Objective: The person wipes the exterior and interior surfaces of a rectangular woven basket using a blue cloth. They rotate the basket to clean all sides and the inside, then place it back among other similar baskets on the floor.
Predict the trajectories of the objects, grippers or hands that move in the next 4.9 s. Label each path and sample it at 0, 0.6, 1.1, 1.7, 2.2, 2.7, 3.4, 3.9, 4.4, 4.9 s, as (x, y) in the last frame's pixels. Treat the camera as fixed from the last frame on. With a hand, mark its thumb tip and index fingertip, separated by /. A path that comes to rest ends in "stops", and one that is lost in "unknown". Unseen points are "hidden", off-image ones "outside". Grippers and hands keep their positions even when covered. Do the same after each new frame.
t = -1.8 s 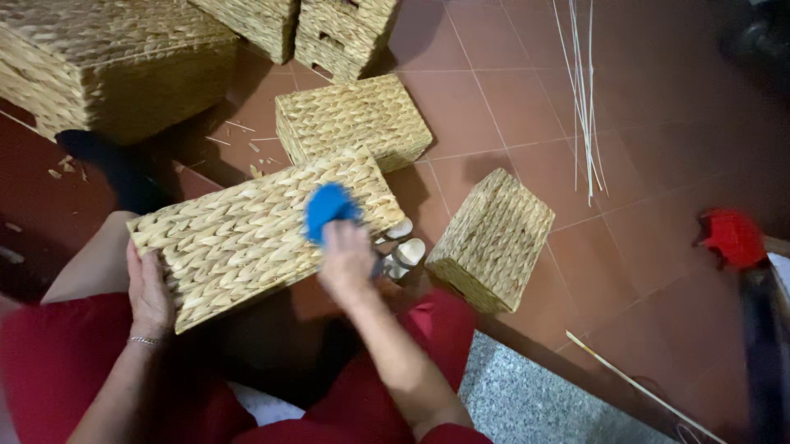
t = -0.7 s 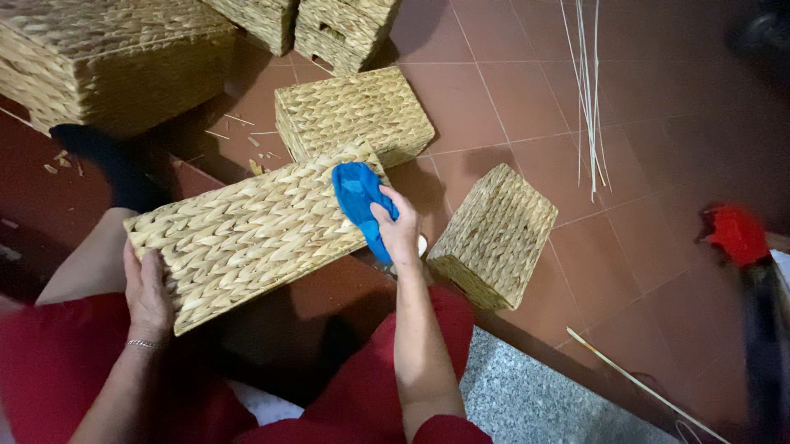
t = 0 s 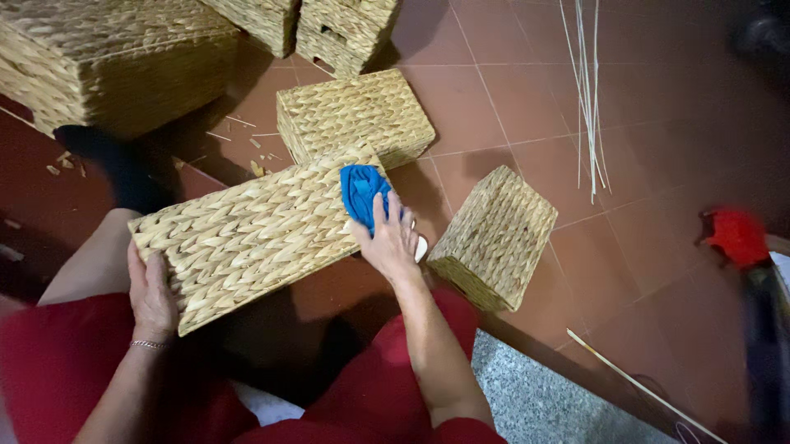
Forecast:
blue cloth: (364, 195) (369, 190) (234, 260) (391, 198) (386, 204) (208, 299) (234, 281) (371, 216) (221, 291) (391, 216)
left hand: (157, 253)/(140, 232) (157, 249)/(136, 226) (154, 247)/(138, 224) (157, 246)/(140, 224) (156, 245)/(138, 225) (153, 239)/(138, 217) (149, 244)/(135, 222) (151, 245)/(137, 222) (136, 248)/(140, 224) (171, 274)/(153, 256)
right hand: (355, 226)/(378, 193) (373, 217)/(390, 188) (268, 277)/(262, 262) (381, 221)/(410, 198) (376, 221)/(403, 200) (239, 339)/(225, 294) (257, 319)/(250, 281) (373, 245)/(388, 217) (246, 331)/(234, 290) (384, 235)/(409, 212)

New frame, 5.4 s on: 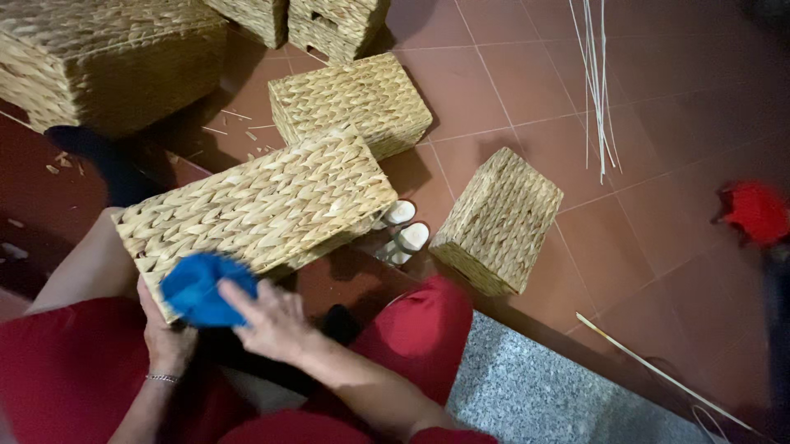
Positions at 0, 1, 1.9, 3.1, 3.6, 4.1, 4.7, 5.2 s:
rectangular woven basket: (252, 218) (249, 223) (233, 217) (240, 209) (242, 209) (238, 205) (256, 204) (266, 198)
blue cloth: (205, 290) (385, 228) (377, 212) (278, 265) (337, 232) (226, 302) (314, 240) (171, 269)
left hand: (204, 304)/(146, 267) (185, 302)/(184, 275) (176, 280)/(148, 235) (184, 266)/(165, 252) (188, 263)/(165, 254) (167, 259)/(168, 258) (218, 284)/(185, 261) (229, 303)/(205, 273)
right hand: (237, 327)/(220, 285) (373, 232)/(385, 222) (369, 229)/(390, 211) (292, 295)/(290, 267) (349, 246)/(355, 222) (248, 326)/(238, 296) (323, 250)/(325, 234) (207, 284)/(173, 259)

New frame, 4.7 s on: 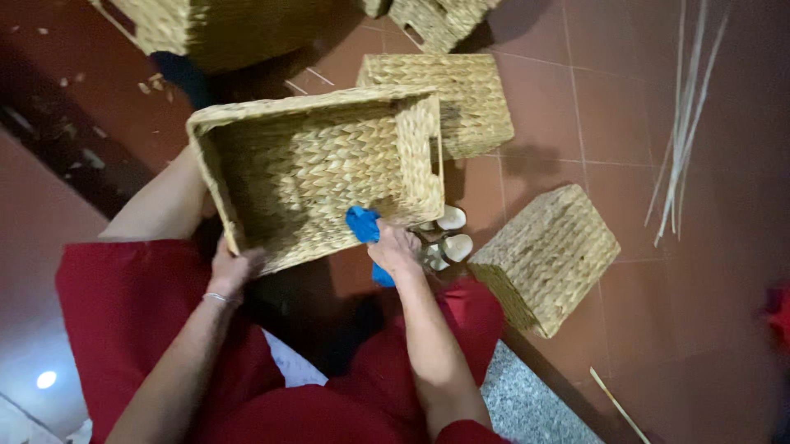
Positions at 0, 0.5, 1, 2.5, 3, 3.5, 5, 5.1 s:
rectangular woven basket: (321, 176) (330, 172) (339, 180) (305, 188) (298, 182) (297, 182) (304, 175) (305, 175)
blue cloth: (364, 227) (232, 224) (211, 165) (430, 138) (433, 218) (440, 170) (270, 264) (322, 239)
left hand: (266, 246)/(240, 213) (269, 266)/(253, 229) (268, 256)/(245, 244) (250, 265)/(229, 237) (248, 252)/(235, 238) (241, 250)/(221, 220) (243, 220)/(231, 226) (245, 221)/(227, 219)
right hand: (371, 240)/(376, 224) (260, 247)/(238, 215) (247, 184)/(217, 151) (437, 155)/(453, 139) (441, 232)/(445, 218) (434, 191)/(450, 177) (295, 289)/(295, 263) (348, 263)/(347, 245)

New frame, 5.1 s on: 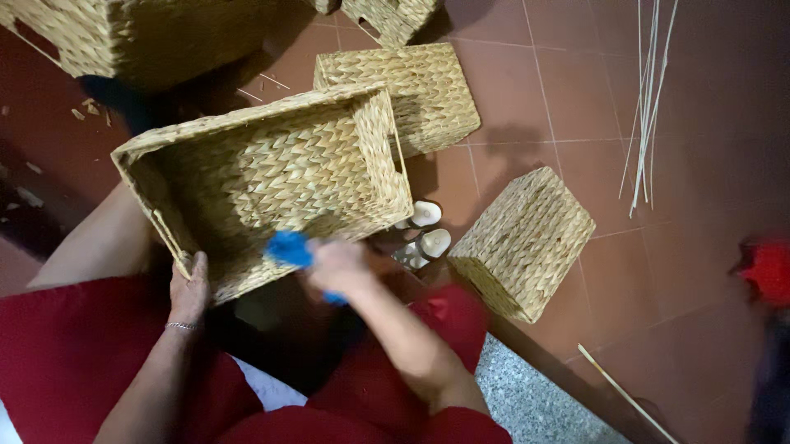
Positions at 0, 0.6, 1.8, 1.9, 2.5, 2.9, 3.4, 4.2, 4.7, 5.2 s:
rectangular woven basket: (267, 186) (266, 188) (268, 188) (269, 187) (266, 182) (270, 188) (269, 195) (307, 238) stops
blue cloth: (291, 250) (256, 270) (324, 229) (371, 209) (234, 275) (372, 208) (302, 253) (417, 191) (213, 240) (405, 200)
left hand: (207, 241)/(188, 241) (205, 240)/(188, 240) (209, 243)/(191, 237) (211, 244)/(195, 240) (207, 240)/(195, 244) (209, 240)/(191, 236) (184, 218)/(114, 191) (233, 297)/(179, 254) (220, 326)/(167, 265) (214, 297)/(177, 253)
right hand: (321, 271)/(318, 253) (280, 296)/(279, 268) (345, 251)/(343, 238) (375, 221)/(380, 221) (272, 291)/(267, 273) (373, 224)/(386, 214) (315, 272)/(323, 256) (424, 219)/(446, 193) (247, 281)/(237, 251) (413, 232)/(430, 203)

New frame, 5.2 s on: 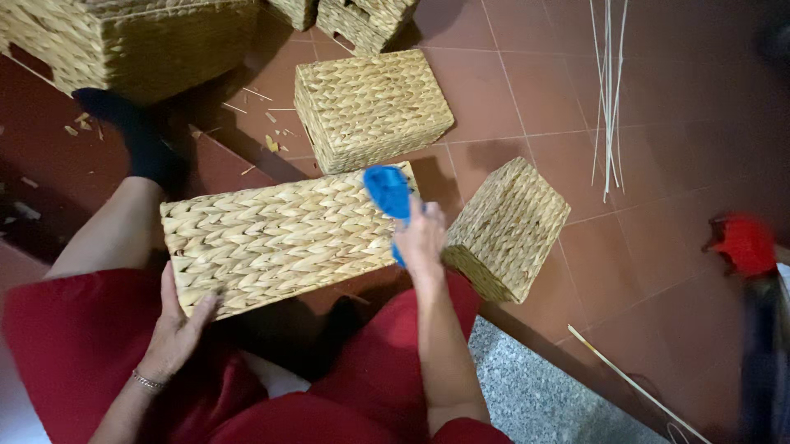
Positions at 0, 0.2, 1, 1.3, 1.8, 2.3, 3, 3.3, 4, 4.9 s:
rectangular woven basket: (294, 239) (292, 239) (296, 238) (294, 240) (295, 240) (291, 242) (293, 240) (288, 245) (288, 212) (289, 212)
blue cloth: (388, 192) (397, 189) (380, 188) (371, 188) (219, 251) (398, 188) (333, 199) (420, 198) (451, 185) (424, 217)
left hand: (211, 296)/(173, 257) (220, 299)/(179, 257) (237, 315)/(183, 257) (235, 316)/(185, 256) (233, 320)/(192, 269) (234, 318)/(186, 257) (231, 317)/(186, 257) (181, 271)/(142, 248) (197, 250)/(131, 201) (238, 294)/(204, 265)
right hand: (398, 223)/(411, 193) (396, 222)/(415, 199) (391, 218)/(404, 191) (368, 222)/(384, 199) (269, 273)/(256, 251) (391, 220)/(410, 201) (360, 227)/(361, 198) (420, 206)/(436, 188) (451, 196)/(452, 183) (422, 210)/(419, 213)

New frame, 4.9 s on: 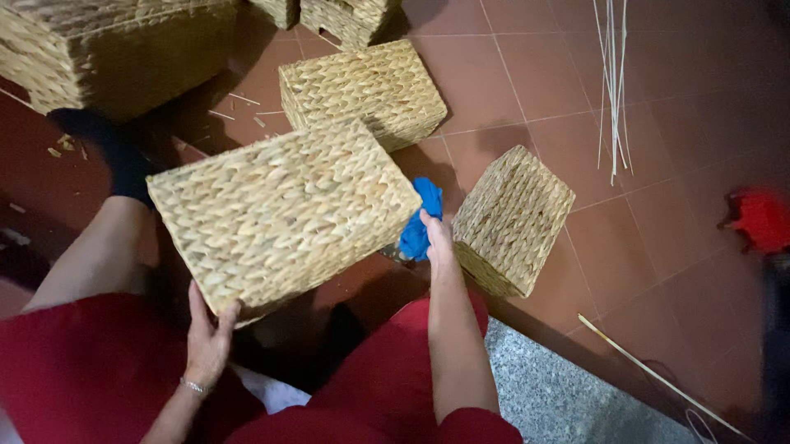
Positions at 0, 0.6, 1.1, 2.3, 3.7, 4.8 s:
rectangular woven basket: (281, 217) (282, 223) (290, 219) (295, 234) (290, 222) (291, 216)
blue cloth: (422, 212) (367, 198) (230, 278) (324, 162) (346, 218) (226, 272)
left hand: (234, 305)/(198, 277) (255, 315)/(206, 284) (257, 323)/(213, 284) (264, 332)/(206, 296) (263, 323)/(207, 279) (263, 322)/(215, 281)
right hand: (420, 205)/(418, 208) (375, 229)/(383, 190) (275, 285)/(255, 264) (338, 178)/(340, 181) (353, 243)/(359, 225) (272, 289)/(256, 267)

